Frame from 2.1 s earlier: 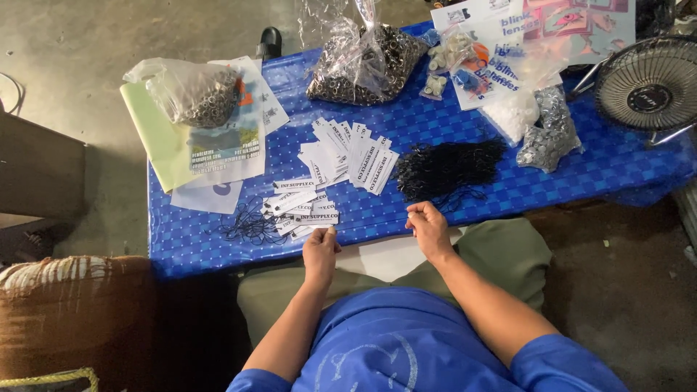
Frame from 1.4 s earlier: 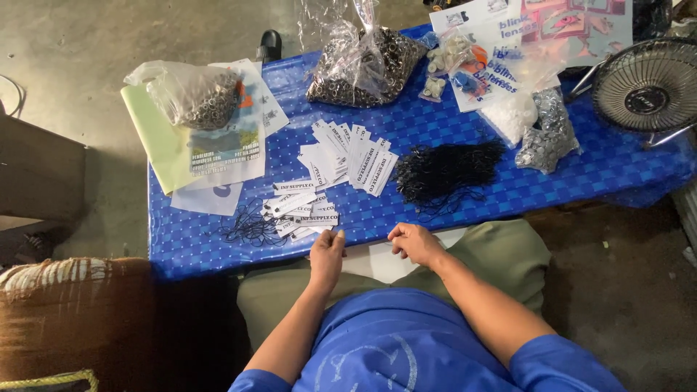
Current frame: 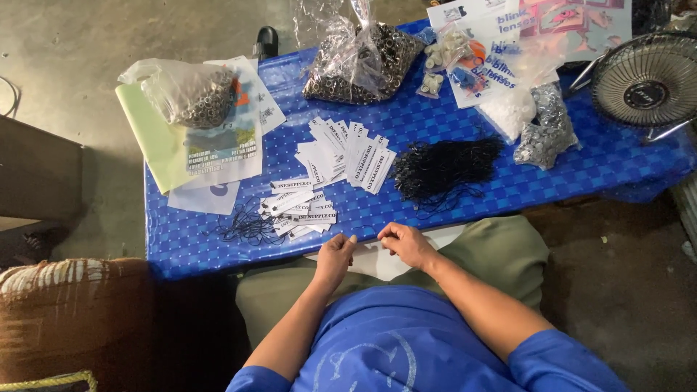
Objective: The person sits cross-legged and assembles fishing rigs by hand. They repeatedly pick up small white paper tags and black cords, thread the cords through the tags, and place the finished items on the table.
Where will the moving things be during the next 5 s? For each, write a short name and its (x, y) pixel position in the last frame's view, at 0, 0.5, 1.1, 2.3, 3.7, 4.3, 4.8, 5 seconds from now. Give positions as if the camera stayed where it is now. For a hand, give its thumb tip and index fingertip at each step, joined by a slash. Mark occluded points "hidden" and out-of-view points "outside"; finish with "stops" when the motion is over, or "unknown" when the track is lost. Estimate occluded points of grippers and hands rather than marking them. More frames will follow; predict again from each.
white paper tag: hidden hidden hidden hidden (371, 159) (378, 163) (354, 155) (346, 180)
left hand: (353, 238)/(353, 252) (353, 237)/(355, 253) (342, 237)/(345, 240) (370, 245)/(369, 221) (378, 185)/(366, 180) (377, 181)/(367, 178) (357, 171)/(353, 170) (355, 193)/(351, 196)
right hand: (385, 241)/(379, 239) (388, 238)/(383, 235) (394, 227)/(389, 225) (369, 257)/(368, 255) (388, 223)/(389, 231) (387, 226)/(387, 233) stops

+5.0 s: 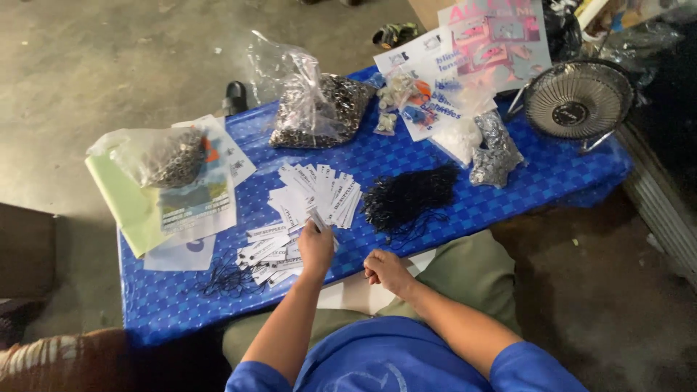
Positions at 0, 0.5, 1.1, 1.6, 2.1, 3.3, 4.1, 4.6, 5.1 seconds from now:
white paper tag: (317, 220) (345, 275) (355, 268) (352, 284) (353, 289) (359, 256) (358, 259) (368, 254) (290, 254)
thin black cord: hidden (362, 270) hidden hidden hidden (338, 261) (329, 260) (320, 264) (235, 276)
left hand: (327, 231)/(324, 234) (342, 269)/(341, 270) (357, 276)/(358, 259) (350, 270)/(349, 270) (342, 265)/(344, 268) (308, 259)/(306, 261) (299, 265)/(297, 271) (284, 276)/(279, 283) (207, 283)/(205, 290)
right hand: (366, 262)/(366, 268) (366, 260)/(365, 265) (365, 263)/(363, 267) (357, 269)/(358, 274) (348, 274)/(350, 272) (356, 267)/(357, 252) (361, 264)/(362, 249) (366, 263)/(362, 247) (300, 259)/(293, 246)

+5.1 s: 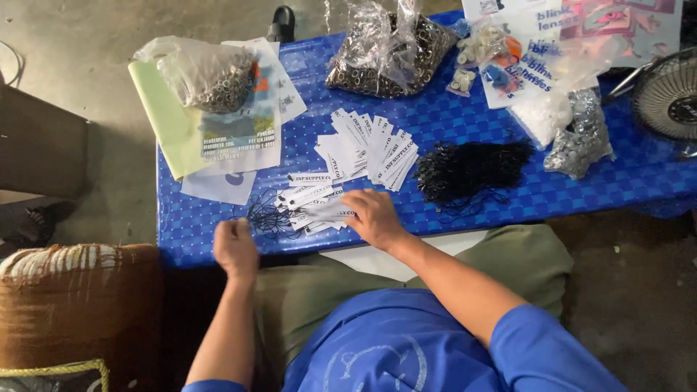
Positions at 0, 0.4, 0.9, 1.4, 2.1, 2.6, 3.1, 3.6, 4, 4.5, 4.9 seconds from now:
thin black cord: hidden hidden (447, 207) (451, 211) (398, 234) (398, 239) (410, 241) (405, 238) (406, 237) (391, 215) (413, 217)
left hand: (244, 221)/(242, 227) (235, 216)/(216, 210) (389, 240)/(389, 223) (395, 248)/(396, 226) (390, 229)/(392, 231) (391, 235)/(393, 237) (389, 240)/(390, 242) (368, 232)/(370, 234) (363, 230)/(365, 234) (361, 221)/(361, 223) (387, 188)/(381, 178)
right hand: (345, 217)/(342, 203) (473, 198)/(473, 191) (437, 222)/(441, 217) (442, 213)/(445, 221) (416, 228)/(397, 233) (405, 232)/(397, 243) (431, 221)/(432, 218) (440, 216)/(440, 207) (441, 214)/(438, 207) (431, 201)/(431, 197) (414, 219)/(409, 212)

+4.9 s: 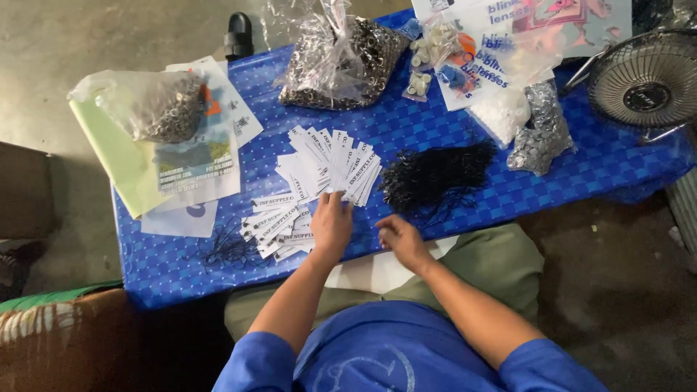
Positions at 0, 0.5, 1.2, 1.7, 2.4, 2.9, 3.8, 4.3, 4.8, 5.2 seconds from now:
white paper tag: hidden (340, 163) (339, 178) (352, 225) (356, 241) (356, 246) (366, 260) (363, 267) stops
thin black cord: (381, 231) (378, 238) (375, 234) (374, 242) (362, 246) hidden hidden hidden hidden hidden
left hand: (350, 207)/(342, 196) (354, 194)/(342, 189) (333, 201)/(328, 203) (334, 238)/(332, 226) (351, 243)/(353, 246) (355, 251)/(357, 245) (363, 257)/(366, 248) (363, 257)/(365, 251) (359, 254)/(361, 255) (359, 255)/(361, 258)
right hand: (382, 233)/(377, 226) (380, 234)/(374, 230) (382, 232)/(375, 228) (375, 243)/(372, 236) (366, 248)/(366, 249) (366, 249)/(364, 250) (365, 249)/(365, 255) (367, 252)/(366, 259) (362, 258)/(363, 266) (362, 256)/(366, 263)

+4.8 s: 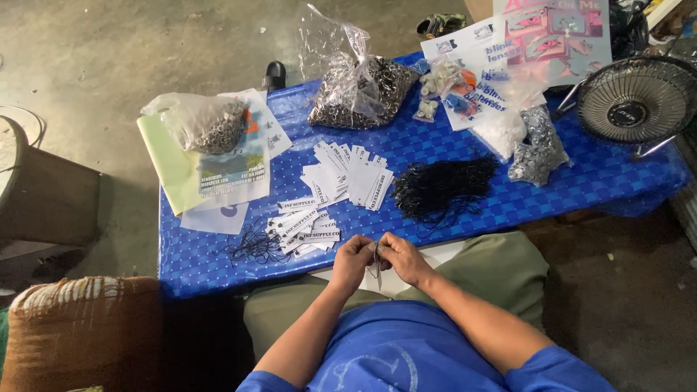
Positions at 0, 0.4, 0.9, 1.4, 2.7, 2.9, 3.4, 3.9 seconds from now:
white paper tag: (378, 266) (379, 266) (379, 259) (382, 238) (379, 244) (373, 245) (318, 247) (320, 237)
thin black cord: hidden hidden hidden (366, 238) (322, 244) (320, 249) (263, 249) (255, 250)
left hand: (373, 246)/(376, 247) (373, 247)/(375, 250) (372, 247)/(373, 253) (345, 236)/(350, 237) (273, 250)/(270, 250) (266, 252)/(266, 252) (222, 248)/(222, 250) (218, 233)/(216, 235)
right hand: (376, 247)/(376, 255) (376, 247)/(379, 254) (375, 252)/(379, 254) (381, 245)/(383, 236) (390, 242)/(389, 246) (386, 240)/(384, 240) (354, 241)/(347, 240) (359, 248)/(354, 245)

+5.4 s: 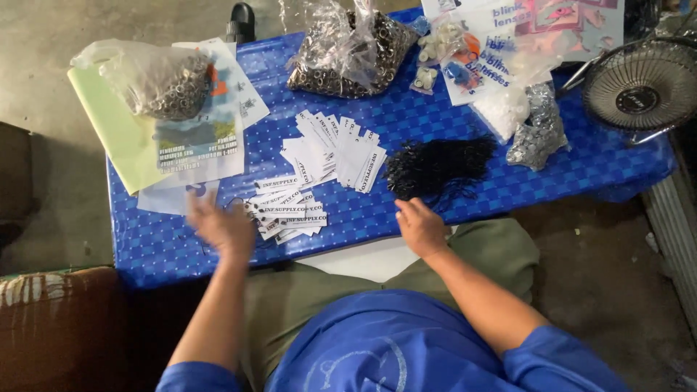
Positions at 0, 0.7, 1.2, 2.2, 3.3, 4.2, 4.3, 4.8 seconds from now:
white paper tag: hidden hidden hidden hidden (356, 160) (356, 163) (362, 170) (370, 208)
thin black cord: hidden hidden (387, 222) (381, 237) (402, 217) (394, 233) (395, 232) (381, 221)
left hand: (239, 204)/(213, 192) (362, 227)/(359, 216) (379, 218)/(373, 219) (352, 262)/(348, 259) (358, 183)/(344, 175) (358, 194)/(349, 193) (356, 191)/(350, 189) (363, 205)/(366, 202)
right hand: (399, 214)/(397, 203) (385, 226)/(377, 213) (394, 224)/(392, 223) (413, 204)/(406, 202) (406, 202)/(401, 194) (395, 213)/(391, 217) (394, 211)/(389, 217) (381, 214)/(382, 220)

